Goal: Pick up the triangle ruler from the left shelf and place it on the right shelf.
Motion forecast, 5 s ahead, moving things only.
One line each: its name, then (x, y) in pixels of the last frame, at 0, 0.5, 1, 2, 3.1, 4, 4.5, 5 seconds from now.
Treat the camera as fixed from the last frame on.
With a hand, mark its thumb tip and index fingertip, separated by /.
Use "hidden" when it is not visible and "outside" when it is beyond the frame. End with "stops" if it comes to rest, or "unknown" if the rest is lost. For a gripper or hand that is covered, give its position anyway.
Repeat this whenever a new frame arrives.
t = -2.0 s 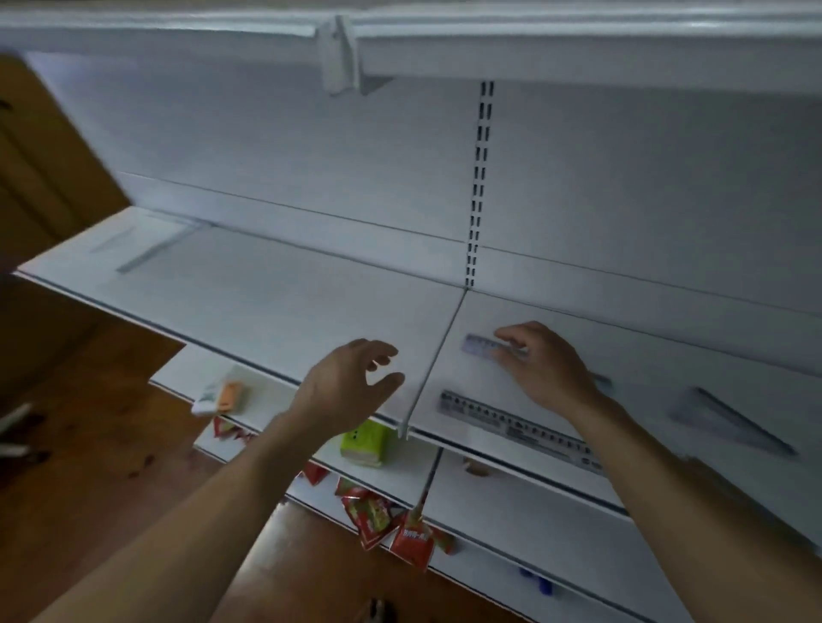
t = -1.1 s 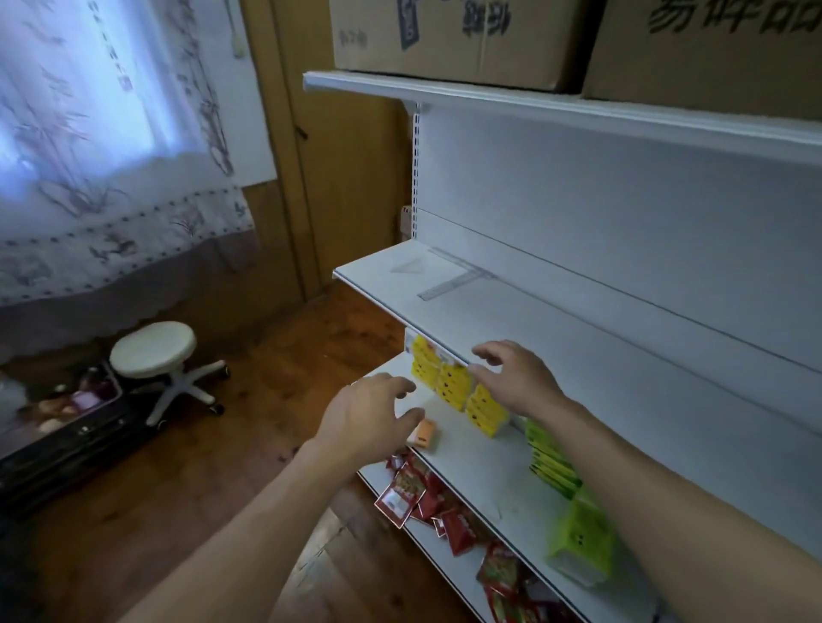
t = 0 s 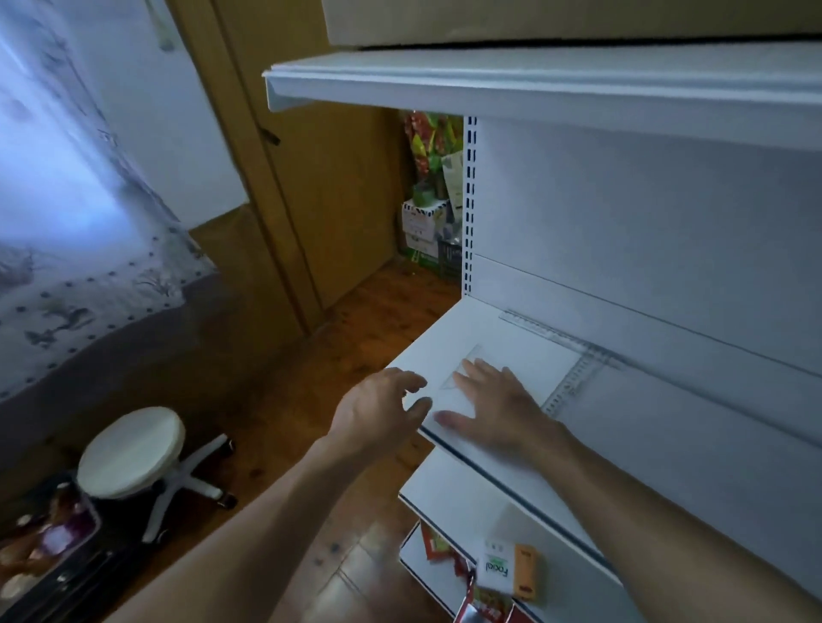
small clear triangle ruler: (465, 367) (421, 395) (449, 352) outside hidden hidden hidden hidden
left hand: (433, 389)/(429, 371) (403, 372)/(405, 357) (414, 345)/(426, 348) outside unknown
right hand: (437, 407)/(453, 367) (420, 412)/(418, 396) (458, 371)/(435, 349) outside unknown

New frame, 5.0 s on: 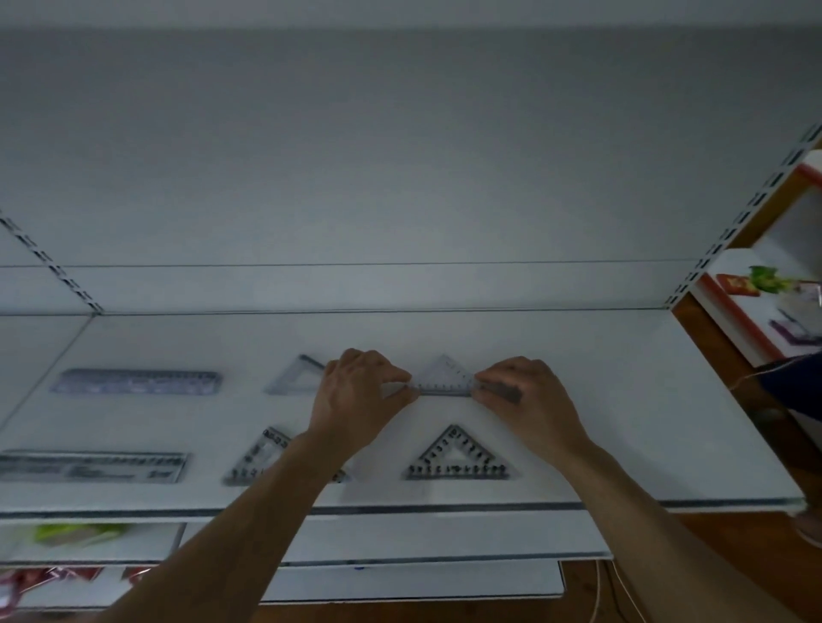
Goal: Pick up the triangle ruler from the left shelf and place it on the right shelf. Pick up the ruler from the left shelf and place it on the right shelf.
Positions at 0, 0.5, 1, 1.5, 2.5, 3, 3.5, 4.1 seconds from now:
left hand: (416, 384)/(408, 374) (412, 383)/(407, 376) (411, 386)/(406, 376) (345, 404)/(341, 377) outside outside outside outside
right hand: (475, 392)/(476, 380) (475, 395)/(478, 383) (475, 396)/(478, 382) (434, 346)/(431, 330) outside outside outside outside

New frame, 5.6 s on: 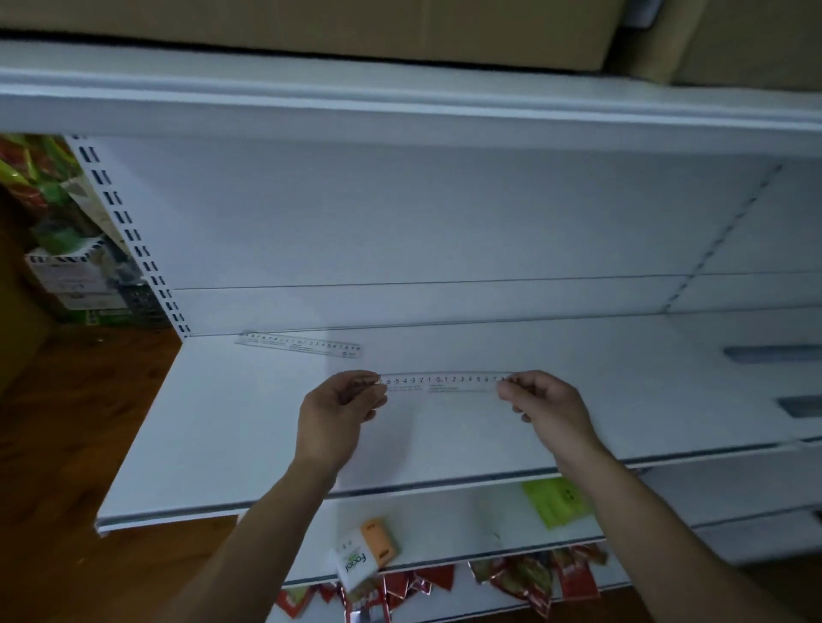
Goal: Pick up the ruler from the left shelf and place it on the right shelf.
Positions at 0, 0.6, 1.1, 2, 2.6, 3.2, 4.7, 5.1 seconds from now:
clear straight ruler: (441, 383) outside outside outside outside outside outside outside
left hand: (380, 388)/(379, 381) (796, 457)/(795, 437) outside outside outside (800, 410)/(790, 389) (799, 416)/(788, 394) (803, 417)/(795, 391)
right hand: (497, 386)/(501, 388) outside outside outside outside outside outside outside

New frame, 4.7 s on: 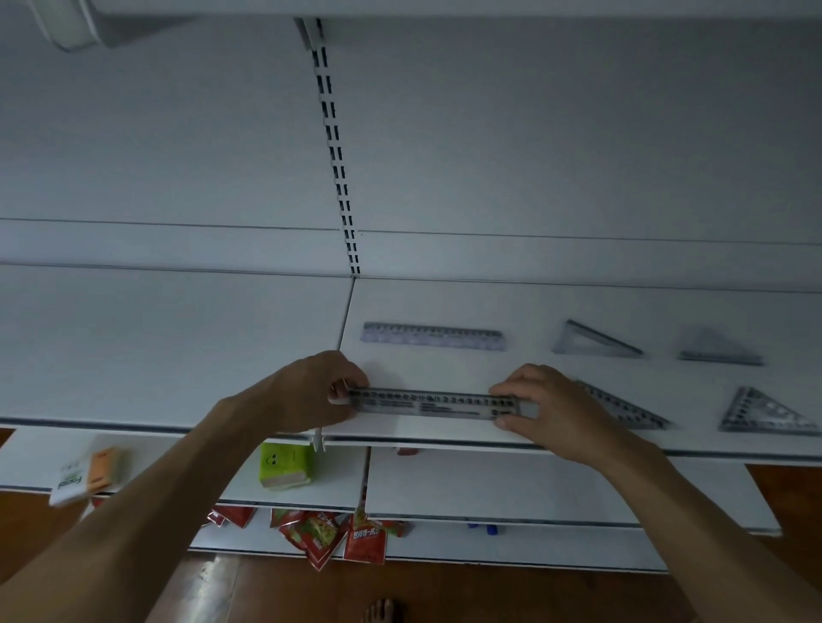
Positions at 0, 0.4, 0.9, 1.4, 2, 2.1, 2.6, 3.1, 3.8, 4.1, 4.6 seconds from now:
left hand: (354, 410)/(367, 383) (354, 412)/(367, 380) (323, 431)/(307, 406) outside outside outside outside outside outside outside outside
right hand: (494, 417)/(488, 387) (494, 417)/(488, 384) (424, 386)/(417, 362) (81, 438)/(84, 410) outside outside outside outside outside outside outside

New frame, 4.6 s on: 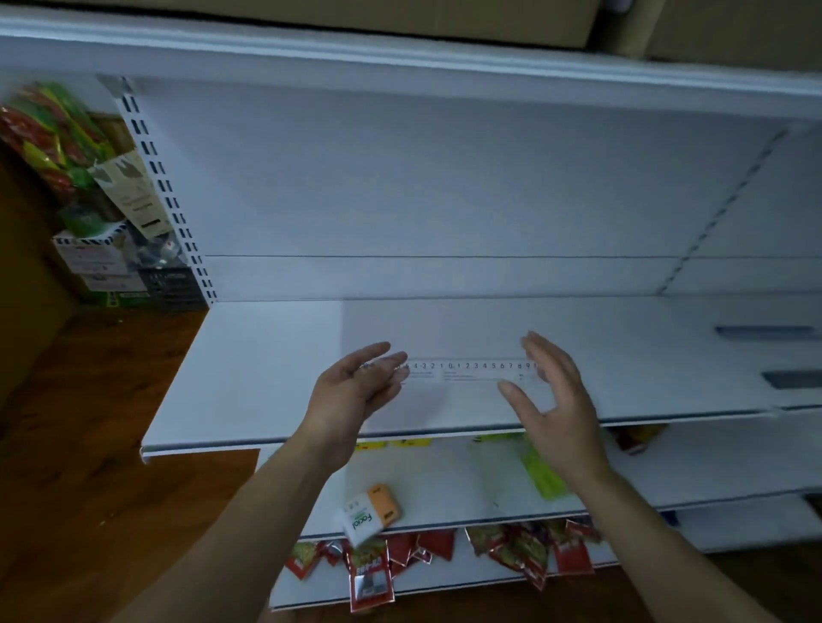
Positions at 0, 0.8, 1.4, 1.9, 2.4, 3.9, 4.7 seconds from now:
clear straight ruler: (450, 369) outside outside outside outside (800, 380) (796, 381)
left hand: (390, 365)/(390, 347) outside outside (811, 335)/(806, 319) outside/(820, 349) (803, 383)/(790, 367) (793, 384)/(780, 363)
right hand: (504, 381)/(513, 342) outside outside outside outside outside outside

